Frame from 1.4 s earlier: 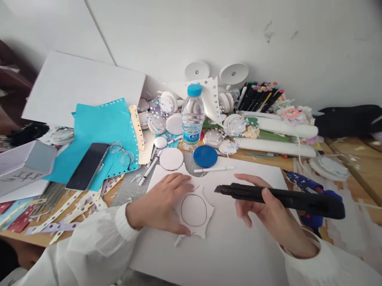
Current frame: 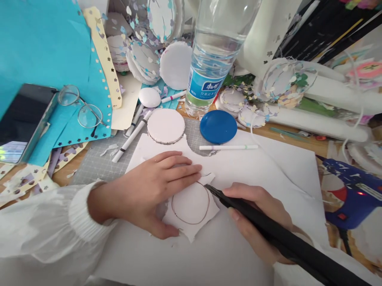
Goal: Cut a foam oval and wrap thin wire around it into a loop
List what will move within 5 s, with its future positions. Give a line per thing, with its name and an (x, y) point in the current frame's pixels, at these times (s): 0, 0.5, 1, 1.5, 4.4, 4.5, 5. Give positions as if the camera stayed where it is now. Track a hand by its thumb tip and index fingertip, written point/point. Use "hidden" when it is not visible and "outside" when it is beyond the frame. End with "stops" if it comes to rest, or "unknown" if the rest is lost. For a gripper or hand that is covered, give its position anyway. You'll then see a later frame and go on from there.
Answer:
black utility knife: (278, 236) (259, 240) (266, 241) (269, 240) (249, 245) (251, 245) (256, 246)
white foam piece with drawn oval: (189, 203) (189, 202) (190, 203) (192, 197) (193, 197) (193, 196) (196, 194)
left hand: (178, 231)/(203, 177) (178, 227)/(202, 178) (177, 228)/(202, 178) (184, 225)/(205, 182) (189, 225)/(205, 180) (189, 225)/(204, 180) (196, 222)/(207, 174)
right hand: (237, 209)/(227, 197) (229, 209)/(213, 199) (236, 214)/(220, 205) (239, 212)/(228, 196) (229, 214)/(221, 208) (229, 211)/(224, 206) (224, 206)/(222, 206)

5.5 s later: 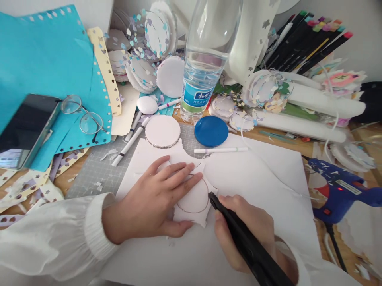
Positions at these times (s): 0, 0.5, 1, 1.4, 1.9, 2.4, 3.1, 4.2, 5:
black utility knife: (246, 243) outside (240, 281) outside (227, 285) (271, 279) (255, 271) (232, 273) (258, 269)
white foam piece with drawn oval: (192, 195) (184, 213) (186, 212) (186, 213) (186, 212) (187, 211) (190, 202) stops
left hand: (191, 225)/(201, 178) (170, 242)/(204, 200) (173, 246)/(204, 202) (172, 245)/(205, 202) (172, 243)/(204, 201) (175, 246)/(205, 193) (177, 245)/(201, 174) (176, 238)/(200, 176) (176, 238)/(200, 176)
right hand: (219, 213)/(219, 218) (212, 251)/(205, 250) (202, 243)/(192, 244) (195, 253)/(187, 259) (204, 254)/(187, 260) (220, 243)/(212, 249) (200, 228)/(198, 224) (189, 241)/(194, 246) (203, 236)/(204, 246)

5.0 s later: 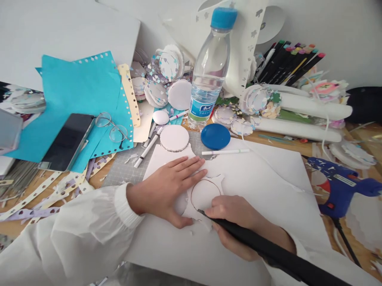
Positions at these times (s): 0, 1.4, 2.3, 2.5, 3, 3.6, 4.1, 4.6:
black utility knife: (266, 249) (264, 251) (248, 250) (257, 246) (255, 242) (244, 244) (262, 242) (259, 241)
white foam piece with drawn oval: (202, 195) (203, 196) (206, 198) (205, 196) (208, 192) stops
left hand: (191, 227)/(209, 173) (198, 217)/(202, 176) (197, 216)/(203, 176) (199, 215)/(203, 176) (202, 214)/(202, 176) (203, 212)/(202, 176) (204, 209)/(200, 175) (199, 213)/(201, 179)
right hand: (215, 226)/(217, 233) (210, 213)/(212, 212) (211, 221)/(214, 226) (215, 213)/(215, 214) (213, 209)/(215, 209) (209, 214)/(210, 218) (218, 206)/(219, 206) (217, 208)/(218, 208)

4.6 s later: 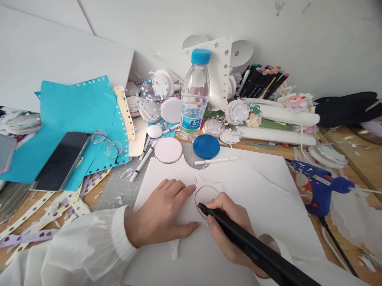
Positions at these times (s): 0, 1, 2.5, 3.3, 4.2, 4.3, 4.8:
black utility knife: (251, 246) (262, 241) (282, 222) (280, 229) (265, 245) (264, 246) (245, 249)
white foam piece with drawn oval: (203, 203) (204, 206) (205, 216) (203, 210) (204, 215) stops
left hand: (195, 224)/(195, 189) (197, 224)/(197, 190) (195, 216)/(197, 192) (195, 210)/(185, 182) (191, 199)/(184, 195) stops
right hand: (211, 217)/(212, 217) (215, 210)/(215, 213) (223, 206)/(223, 204) (222, 195)/(223, 191) (209, 213)/(211, 210) (208, 216)/(210, 214) (206, 220)/(203, 220)

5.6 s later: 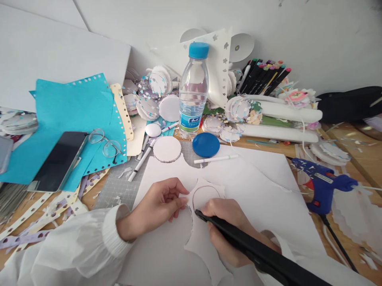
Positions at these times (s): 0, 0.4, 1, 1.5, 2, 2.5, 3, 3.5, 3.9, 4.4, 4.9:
black utility knife: (258, 253) (277, 242) (273, 249) (258, 249) (247, 250) (255, 247) (252, 243) (247, 246) (247, 246) (247, 246) (253, 249)
white foam piece with drawn oval: (204, 213) (203, 202) (206, 204) (205, 202) stops
left hand: (192, 198)/(187, 198) (189, 190)/(182, 187) (191, 203)/(180, 200) (192, 207)/(179, 203) (195, 203)/(179, 203) (192, 202)/(177, 205) (191, 204)/(178, 207) (191, 203)/(178, 207) (191, 203)/(178, 207) (191, 202)/(178, 206) (190, 201)/(175, 204)
right hand: (211, 227)/(219, 229) (221, 209)/(221, 209) (211, 215)/(211, 216) (210, 219)/(208, 219) (208, 224)/(206, 224) (216, 217)/(215, 216) (211, 214)/(210, 212) (207, 216)/(205, 213) (207, 215)/(204, 212) (206, 215)/(205, 214) (214, 220)/(212, 223)

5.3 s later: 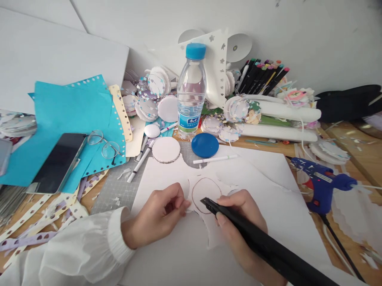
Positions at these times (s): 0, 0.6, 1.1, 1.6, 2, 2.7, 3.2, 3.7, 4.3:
black utility knife: (263, 245) (249, 246) (254, 246) (278, 210) (255, 199) (273, 206) (290, 189) (283, 205) (248, 225)
white foam piece with drawn oval: (208, 203) (204, 202) (205, 200) (196, 221) (202, 224) (198, 204) (198, 223) (198, 213) (193, 186)
left hand: (188, 203)/(175, 209) (186, 214)/(177, 213) (189, 210)/(177, 212) (178, 206)/(184, 202) (184, 201)/(191, 183) (196, 223)/(183, 186) (172, 232)/(194, 201) (184, 232)/(184, 205) (188, 187)/(185, 169)
right hand: (219, 209)/(221, 207) (207, 214)/(206, 215) (207, 213)/(209, 216) (226, 185)/(229, 185) (233, 190)/(219, 173) (240, 186)/(235, 171) (281, 176)/(256, 156) (252, 183)/(250, 170) (217, 198)/(220, 182)

